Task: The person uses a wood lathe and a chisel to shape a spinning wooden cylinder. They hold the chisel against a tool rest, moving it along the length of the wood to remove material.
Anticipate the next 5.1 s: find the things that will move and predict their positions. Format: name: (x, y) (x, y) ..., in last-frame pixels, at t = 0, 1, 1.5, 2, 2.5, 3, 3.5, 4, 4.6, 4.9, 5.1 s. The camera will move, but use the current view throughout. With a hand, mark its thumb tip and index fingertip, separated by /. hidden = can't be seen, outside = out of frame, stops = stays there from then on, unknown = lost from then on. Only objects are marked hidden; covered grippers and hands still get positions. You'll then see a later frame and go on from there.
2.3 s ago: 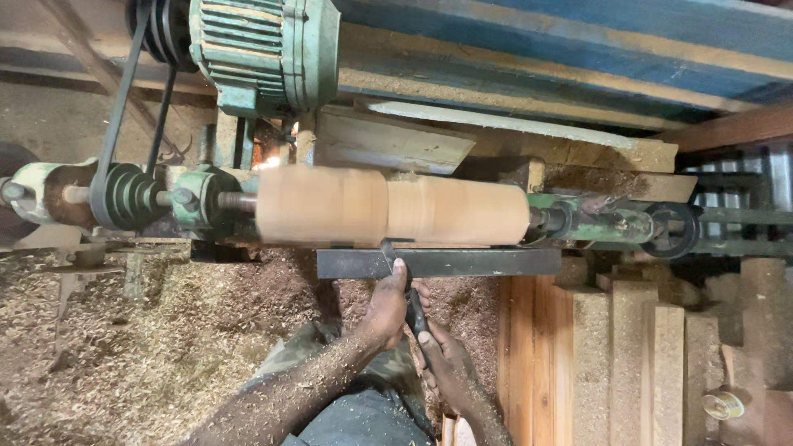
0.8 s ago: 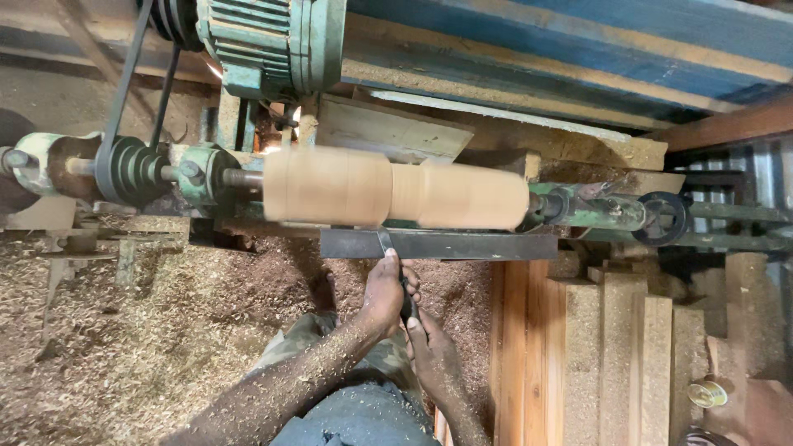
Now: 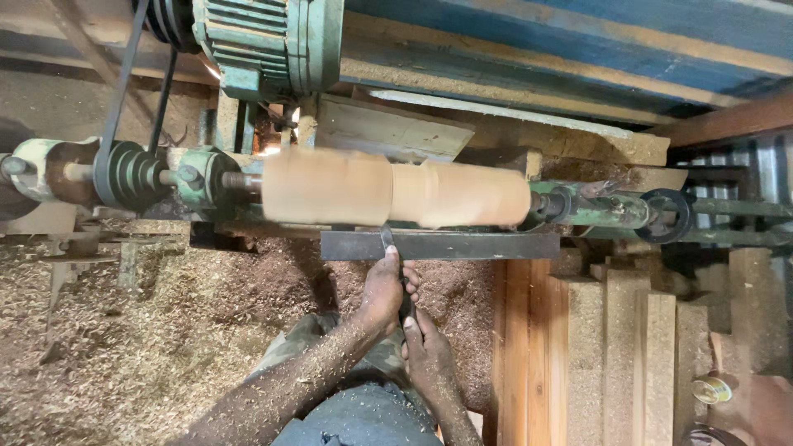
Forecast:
narrow dark turning chisel: (405, 304) (407, 301) (407, 301) (402, 301) (399, 300) (413, 304) (428, 297) (408, 298) (423, 302) (429, 304) (429, 297)
left hand: (389, 254)/(410, 266) (391, 251)/(413, 267) (391, 256)/(415, 267) (398, 257)/(419, 270) (407, 250)/(423, 271) (410, 255)/(428, 271) (407, 250)/(433, 266) (412, 254)/(427, 272) (410, 252)/(425, 267) (409, 255)/(427, 267) (403, 254)/(426, 266)
right hand: (411, 320)/(401, 316) (412, 318)/(404, 311) (411, 322)/(405, 311) (399, 323)/(390, 325) (394, 323)/(384, 319) (410, 323)/(400, 325) (437, 315)/(425, 316) (403, 314)/(389, 319) (427, 315)/(412, 324) (438, 311)/(423, 320) (439, 306)/(425, 317)

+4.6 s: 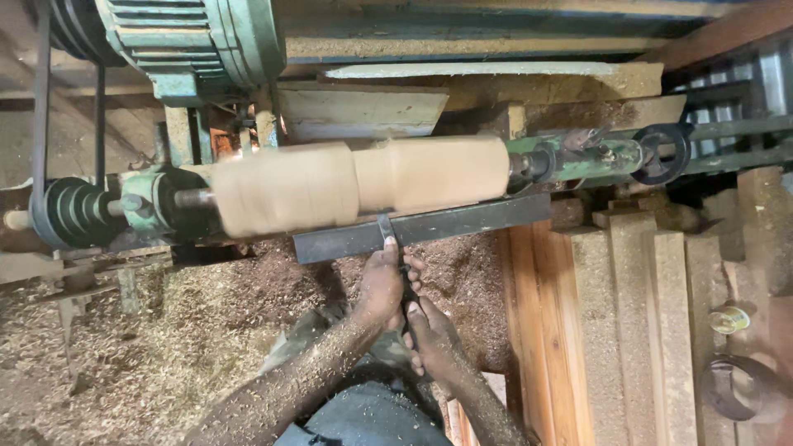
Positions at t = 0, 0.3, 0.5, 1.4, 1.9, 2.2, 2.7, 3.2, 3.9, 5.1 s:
narrow dark turning chisel: (408, 290) (415, 290) (415, 284) (394, 285) (379, 292) (372, 290) (400, 288) (403, 281) (381, 292) (412, 285)
left hand: (388, 241)/(406, 254) (388, 244)/(409, 253) (382, 243)/(408, 252) (372, 248)/(397, 254) (370, 247)/(392, 262) (371, 243)/(393, 260) (378, 244)/(399, 254) (372, 241)/(407, 257) (370, 245)/(394, 260) (389, 238)/(409, 251)
right hand: (412, 304)/(400, 315) (423, 298)/(411, 308) (424, 293)/(414, 305) (401, 304)/(389, 314) (378, 312)/(365, 324) (370, 309)/(360, 315) (406, 300)/(393, 315) (410, 293)/(404, 311) (383, 311)/(372, 322) (424, 298)/(410, 300)

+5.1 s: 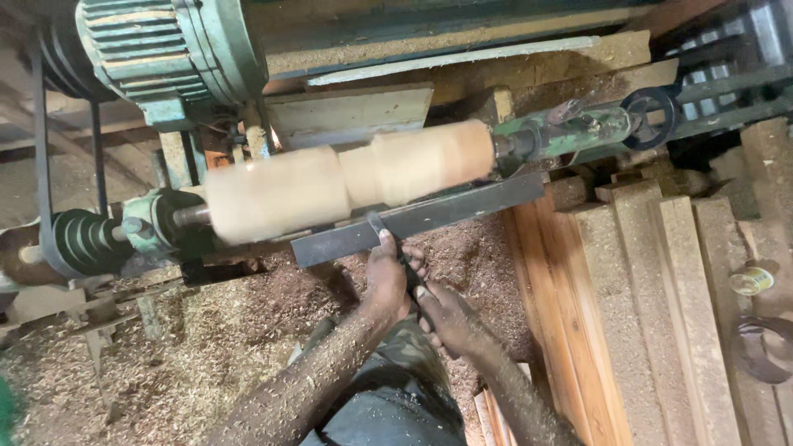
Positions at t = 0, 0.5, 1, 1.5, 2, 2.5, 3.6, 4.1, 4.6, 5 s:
narrow dark turning chisel: (413, 279) (387, 284) (408, 280) (427, 270) (388, 288) (398, 275) (371, 286) (388, 282) (382, 283) (403, 276)
left hand: (385, 235)/(406, 246) (383, 234)/(402, 253) (390, 234)/(410, 246) (390, 231)/(423, 251) (381, 240)/(402, 256) (369, 241)/(398, 247) (370, 239)/(394, 258) (376, 235)/(400, 250) (380, 236)/(401, 254) (379, 232)/(403, 246)
right hand: (425, 291)/(412, 294) (387, 305)/(378, 318) (415, 293)/(404, 309) (436, 278)/(430, 296) (390, 307)/(378, 320) (405, 287)/(401, 299) (371, 305)/(370, 299) (391, 299)/(387, 304) (380, 305)/(372, 307) (409, 286)/(410, 303)

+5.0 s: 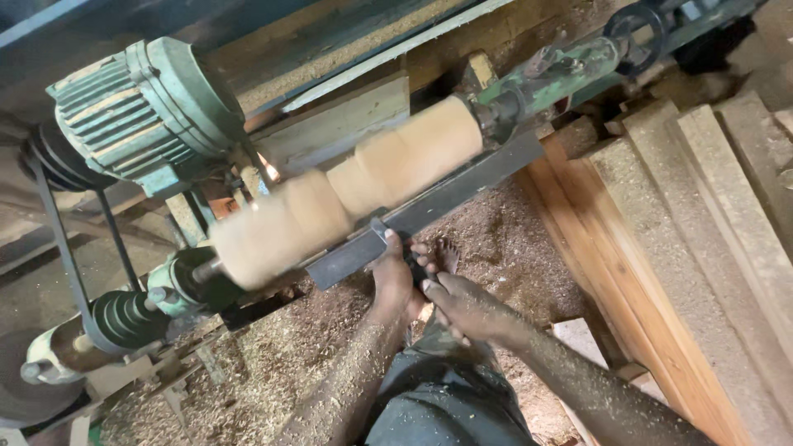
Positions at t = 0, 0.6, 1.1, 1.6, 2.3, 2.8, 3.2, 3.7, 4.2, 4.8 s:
narrow dark turning chisel: (419, 273) (406, 280) (434, 271) (417, 271) (413, 265) (404, 278) (413, 283) (421, 277) (422, 270) (403, 336)
left hand: (386, 234)/(413, 242) (397, 236)/(418, 251) (402, 232)/(428, 241) (385, 247)/(406, 244) (379, 243)/(408, 246) (381, 244)/(408, 251) (397, 242)/(422, 254) (401, 247)/(421, 250) (394, 236)/(419, 244) (370, 324)/(390, 321)
right hand: (426, 282)/(432, 298) (408, 307)/(402, 305) (443, 278)/(443, 295) (426, 281)/(426, 297) (427, 277)/(428, 296) (411, 294)/(411, 313) (418, 299)/(415, 305) (435, 294)/(426, 303) (430, 283)/(426, 290) (428, 376)/(427, 343)

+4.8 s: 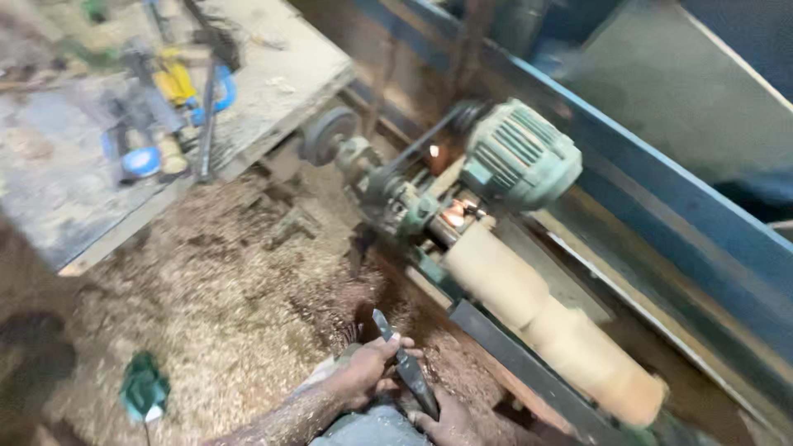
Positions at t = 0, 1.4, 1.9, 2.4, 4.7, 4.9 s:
wide flat black chisel: hidden hidden outside outside outside (247, 402)
right hand: (413, 418)/(421, 389) outside (19, 252)/(15, 254) (63, 426)/(83, 411) unknown

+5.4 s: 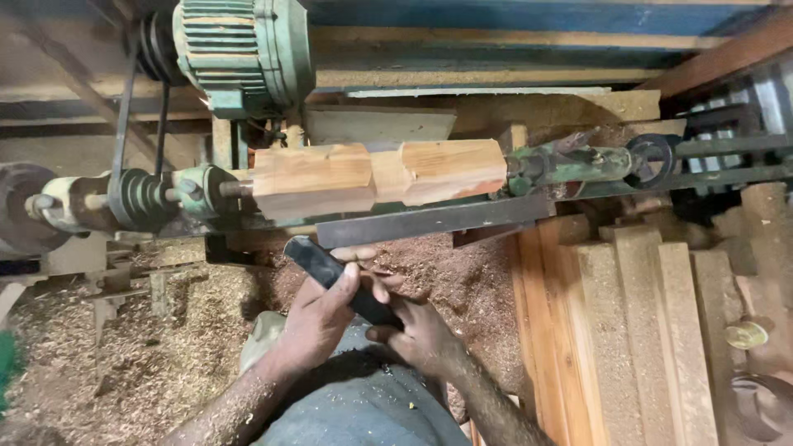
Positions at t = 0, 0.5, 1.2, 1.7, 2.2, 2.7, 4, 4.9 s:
wide flat black chisel: (344, 285) (243, 250) (207, 167) (272, 185) (385, 184) (435, 248) (401, 256) (418, 253)
left hand: (350, 274)/(365, 255) (267, 252)/(266, 240) (313, 159)/(277, 166) (309, 176)/(294, 148) (339, 148)/(335, 104) (239, 111)/(247, 86) (401, 239)/(412, 251) (418, 235)/(428, 249)
right hand: (371, 331)/(376, 306) (376, 203)/(383, 142) (501, 182)/(500, 159) (498, 167)/(492, 151) (387, 236)/(395, 225) (411, 283)/(424, 283) (385, 297)/(392, 287) (402, 296)/(403, 283)

